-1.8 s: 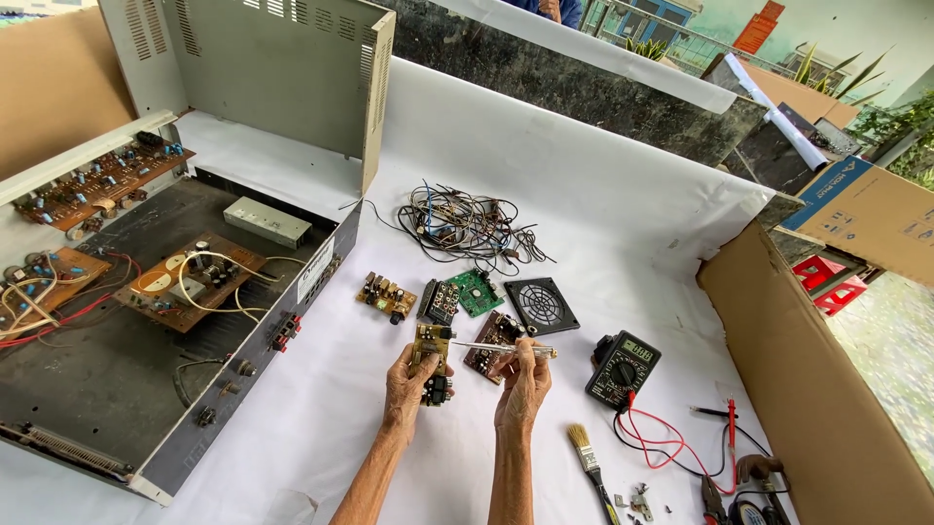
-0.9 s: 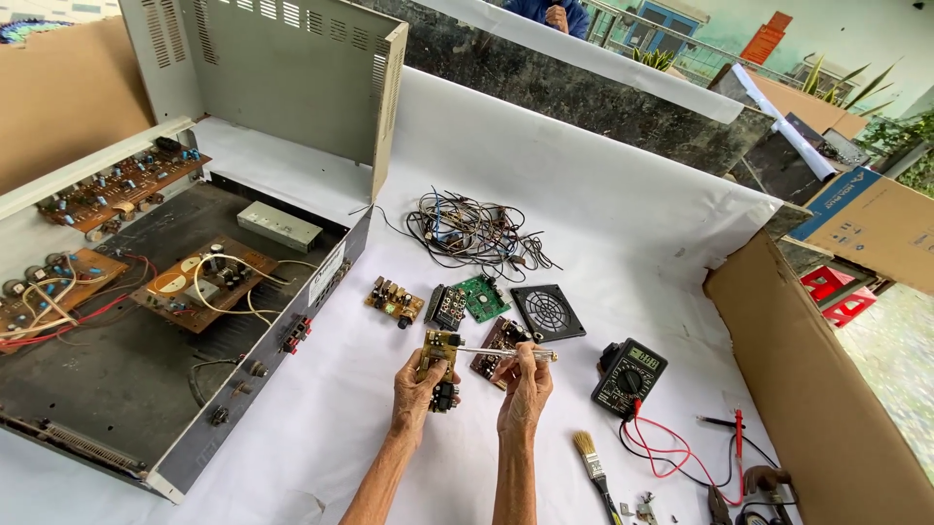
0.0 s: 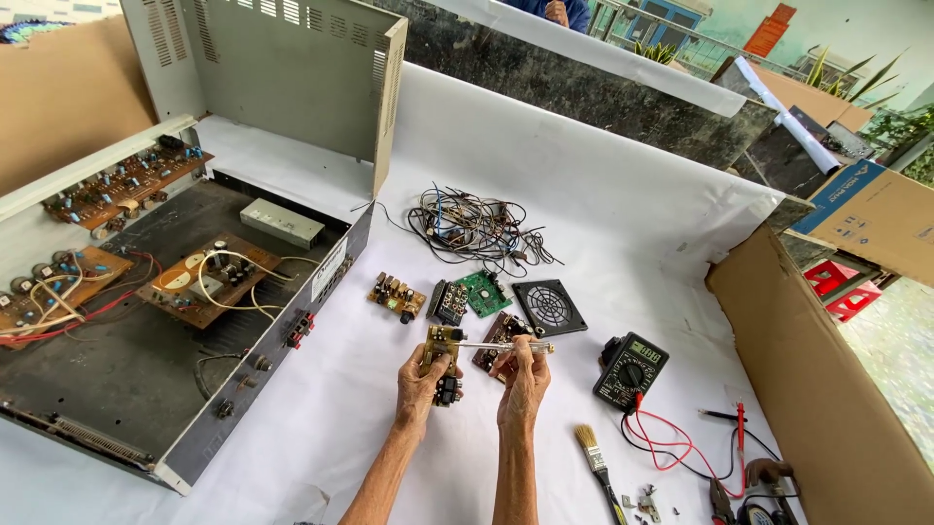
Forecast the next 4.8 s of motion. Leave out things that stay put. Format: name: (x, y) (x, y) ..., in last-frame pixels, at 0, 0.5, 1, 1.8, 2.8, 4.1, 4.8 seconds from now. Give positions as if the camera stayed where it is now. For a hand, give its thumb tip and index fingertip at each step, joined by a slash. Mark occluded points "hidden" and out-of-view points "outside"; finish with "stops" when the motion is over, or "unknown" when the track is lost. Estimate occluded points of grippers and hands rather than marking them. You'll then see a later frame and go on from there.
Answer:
left hand: (450, 356)/(450, 352) (449, 356)/(449, 353) (450, 353)/(450, 351) (440, 350)/(456, 350) (444, 351)/(455, 349) (436, 336)/(440, 329) (438, 355)/(440, 334)

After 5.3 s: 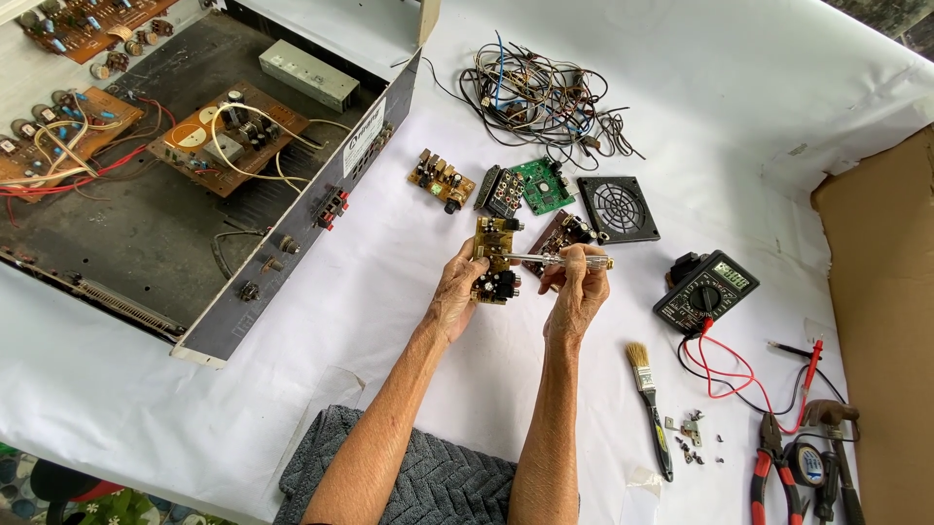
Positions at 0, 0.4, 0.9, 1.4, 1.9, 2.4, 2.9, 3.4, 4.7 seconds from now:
yellow circuit board with black jacks: (495, 260) (497, 263) (486, 258) (485, 251) (488, 245) (489, 245) (484, 243) (485, 247) (506, 254)
clear-handled tester screwdriver: (556, 260) (556, 260) (557, 260) (561, 258) (565, 261) (562, 266) (579, 269) (576, 267) (581, 257)
left hand: (497, 259)/(499, 228) (492, 259)/(500, 231) (481, 253)/(488, 232) (477, 247)/(484, 238) (494, 271)/(491, 236) (496, 276)/(491, 233) (495, 270)/(489, 234) (489, 265)/(487, 239) (507, 292)/(503, 232)
right hand: (580, 248)/(568, 252) (579, 250)/(567, 255) (581, 250)/(567, 255) (593, 252)/(579, 253) (598, 253)/(583, 256) (592, 253)/(576, 259) (615, 259)/(596, 263) stops

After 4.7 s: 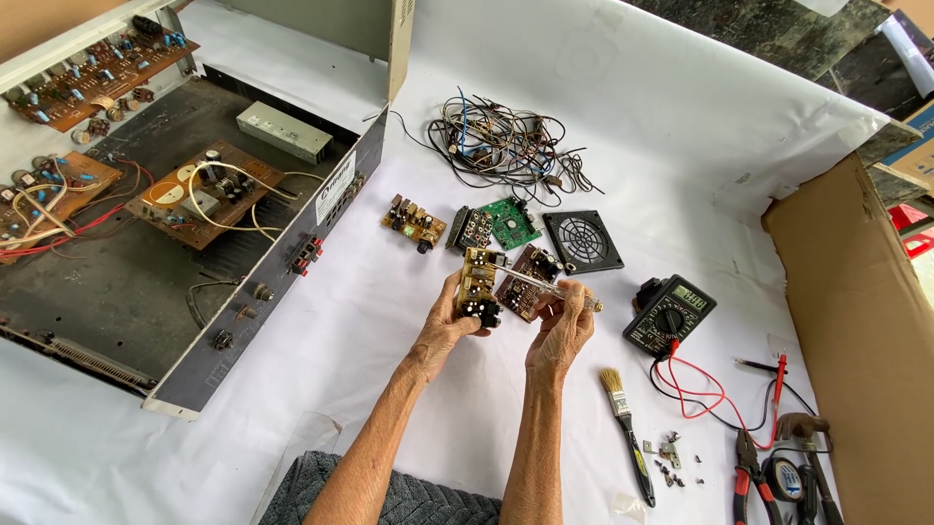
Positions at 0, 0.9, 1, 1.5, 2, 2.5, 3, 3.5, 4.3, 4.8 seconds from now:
yellow circuit board with black jacks: (477, 287) (481, 288) (482, 290) (472, 298) stops
clear-handled tester screwdriver: (549, 286) (544, 283) (544, 284) (555, 299) (536, 307) (517, 308) stops
left hand: (480, 324)/(474, 266) (484, 320)/(473, 265) (485, 319)/(474, 265) (473, 304)/(461, 268) (463, 304)/(457, 279) stops
right hand: (579, 288)/(565, 285) (576, 287)/(561, 283) (575, 287)/(560, 282) (588, 292)/(568, 296) (563, 287)/(545, 299) (535, 283)/(522, 299) stops

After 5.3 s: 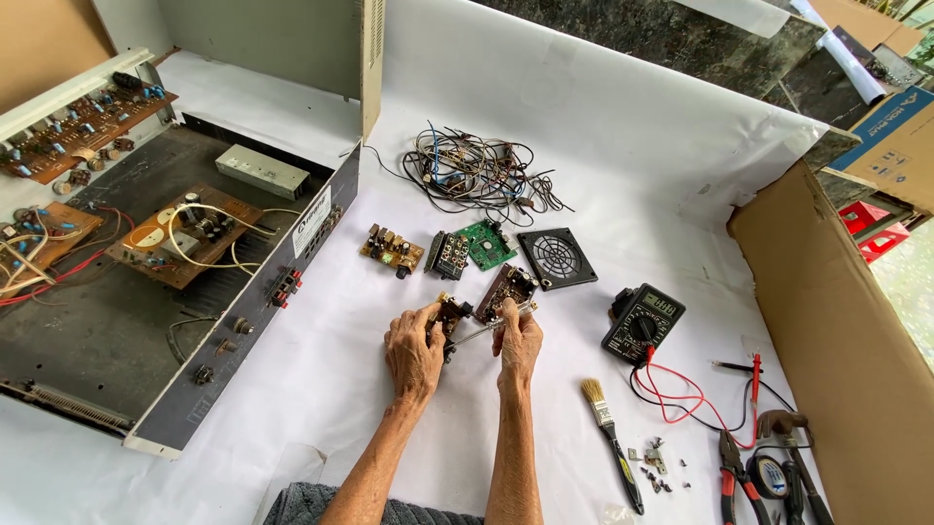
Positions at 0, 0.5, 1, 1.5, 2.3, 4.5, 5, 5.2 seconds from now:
clear-handled tester screwdriver: (495, 325) (495, 324) (495, 324) (513, 318) hidden (511, 316) stops
right hand: (507, 300)/(500, 315) (507, 300)/(499, 314) (507, 300)/(498, 315) (536, 302)/(522, 311) unknown

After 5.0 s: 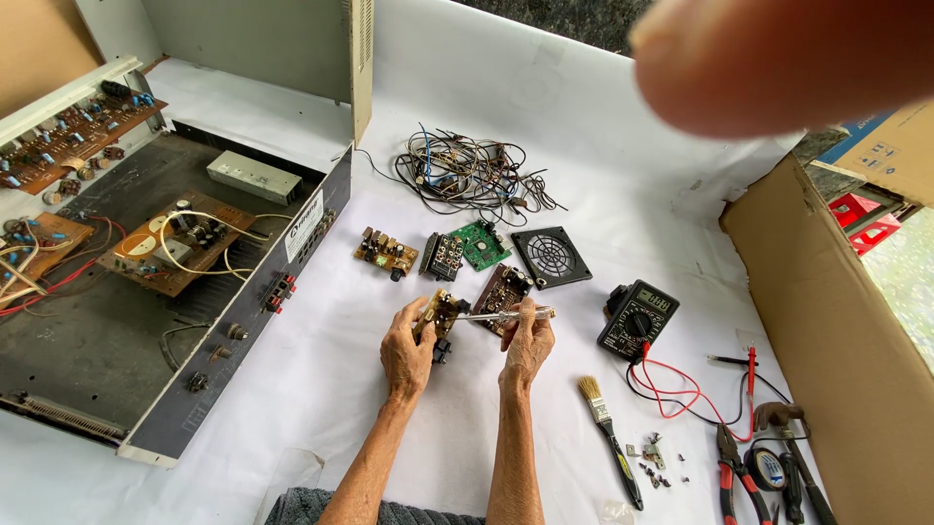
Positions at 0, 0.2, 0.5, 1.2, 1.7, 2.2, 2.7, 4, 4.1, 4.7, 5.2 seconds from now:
yellow circuit board with black jacks: (441, 324) (441, 324) (441, 324) (436, 314) (429, 312) (450, 380) (439, 304) (449, 317) (449, 317) (376, 310) (374, 312)
clear-handled tester screwdriver: (506, 315) (506, 315) (507, 315) (510, 313) (514, 315) (529, 389) (510, 305) (516, 315) (517, 315) (483, 260) (463, 269)

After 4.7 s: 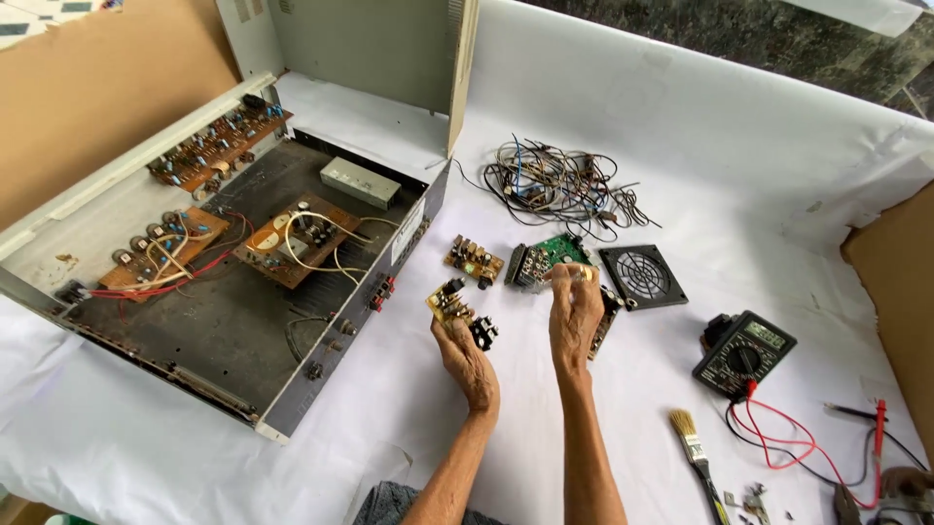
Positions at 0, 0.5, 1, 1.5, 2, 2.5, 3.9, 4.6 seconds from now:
yellow circuit board with black jacks: (458, 315) (457, 317) (467, 320) (468, 318) (465, 316) (466, 316) (448, 313) (546, 351)
clear-handled tester screwdriver: (572, 274) (548, 281) (529, 287) (513, 291) (562, 264) (597, 303) (591, 311) (618, 354)
small orange-brown circuit board: (474, 261) (472, 256) (461, 277) stops
black connector block board: (528, 267) (528, 267) (525, 267) (508, 324) stops
green circuit board: (565, 254) (565, 254) (565, 254) (565, 254) (547, 261) stops
dark brown circuit board: (603, 319) (603, 319) (603, 319) (603, 319) (603, 319) (590, 318) (581, 339) (581, 339)
left hand: (451, 321)/(446, 307) (451, 326)/(446, 311) (462, 325)/(449, 306) (465, 325)/(452, 309) (461, 322)/(453, 306) (461, 319)/(451, 306) (440, 315)/(435, 305) (546, 338)/(560, 329)
right hand: (559, 265)/(549, 277) (463, 284)/(486, 267) (506, 259)/(536, 235) (489, 302)/(507, 291) (551, 278)/(564, 255) (592, 311)/(597, 293) (576, 263)/(559, 271) (668, 334)/(635, 326)

